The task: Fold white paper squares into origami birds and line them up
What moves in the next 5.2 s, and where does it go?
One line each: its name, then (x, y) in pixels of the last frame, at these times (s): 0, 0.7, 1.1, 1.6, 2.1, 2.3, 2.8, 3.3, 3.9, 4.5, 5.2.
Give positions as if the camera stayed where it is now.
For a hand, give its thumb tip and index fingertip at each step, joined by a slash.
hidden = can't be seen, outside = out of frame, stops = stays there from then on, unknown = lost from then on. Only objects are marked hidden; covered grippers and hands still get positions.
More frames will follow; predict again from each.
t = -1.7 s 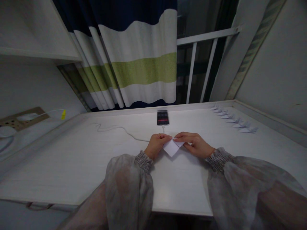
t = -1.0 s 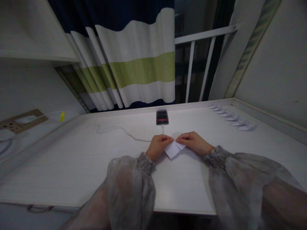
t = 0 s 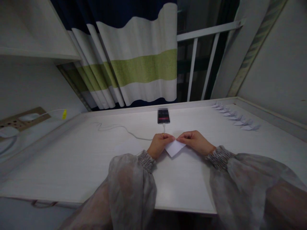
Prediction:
folded white paper: (174, 148) (174, 146) (174, 146) (171, 142) (176, 147) (177, 149) (172, 142) (174, 144) (179, 136) (175, 135) (178, 144)
left hand: (176, 138)/(175, 140) (175, 138)/(173, 140) (175, 138)/(173, 140) (170, 136)/(169, 137) (176, 139)/(175, 141) (178, 141)/(177, 143) (171, 135)/(170, 136) (175, 136)/(173, 137) (168, 131)/(167, 132) (173, 135)/(171, 135) (176, 138)/(176, 141)
right hand: (177, 139)/(178, 143) (179, 140)/(181, 145) (179, 140)/(180, 144) (185, 135)/(187, 139) (179, 138)/(179, 141) (178, 141)/(180, 145) (184, 135)/(187, 140) (179, 137)/(180, 140) (186, 130)/(188, 134) (176, 145)/(174, 139) (178, 138)/(180, 136)

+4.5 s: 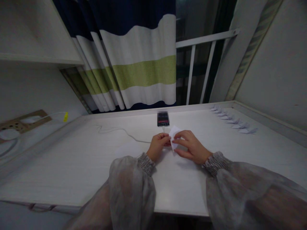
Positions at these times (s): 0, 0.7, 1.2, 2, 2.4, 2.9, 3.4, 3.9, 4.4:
folded white paper: (174, 137) (177, 147) (175, 146) (172, 145) (172, 145) (174, 148) stops
left hand: (173, 138)/(171, 138) (175, 141)/(176, 144) (173, 140)/(173, 144) (171, 138)/(172, 140) (173, 137)/(173, 139) (176, 141)/(173, 142) stops
right hand: (175, 148)/(173, 142) (178, 141)/(179, 138) (179, 142)/(175, 139) (181, 142)/(172, 142) (181, 143)/(171, 142) (176, 141)/(174, 146) (175, 143)/(175, 146) stops

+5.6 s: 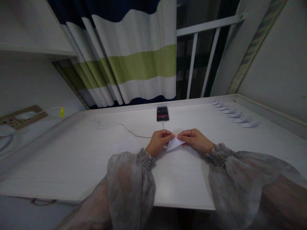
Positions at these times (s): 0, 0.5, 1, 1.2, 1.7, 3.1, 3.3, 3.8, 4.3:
folded white paper: (175, 142) (173, 142) (172, 139) (172, 140) (171, 140) (175, 144) (175, 145) (173, 141) (170, 133)
left hand: (176, 136)/(174, 137) (175, 136)/(173, 136) (171, 134)/(169, 134) (172, 134)/(170, 135) (173, 134)/(171, 135) (176, 134)/(175, 139) (177, 136)/(173, 141) (173, 134)/(171, 137) (168, 128)/(167, 132)
right hand: (177, 137)/(176, 142) (178, 137)/(179, 142) (182, 131)/(183, 135) (181, 130)/(181, 136) (177, 137)/(179, 143) (177, 138)/(179, 142) (177, 138)/(179, 143) (179, 136)/(182, 140) (178, 132)/(179, 136)

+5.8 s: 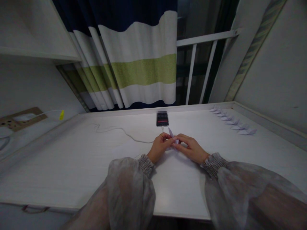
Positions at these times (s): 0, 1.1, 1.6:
left hand: (176, 138)/(171, 140) (174, 139)/(168, 132) (174, 139)/(171, 136)

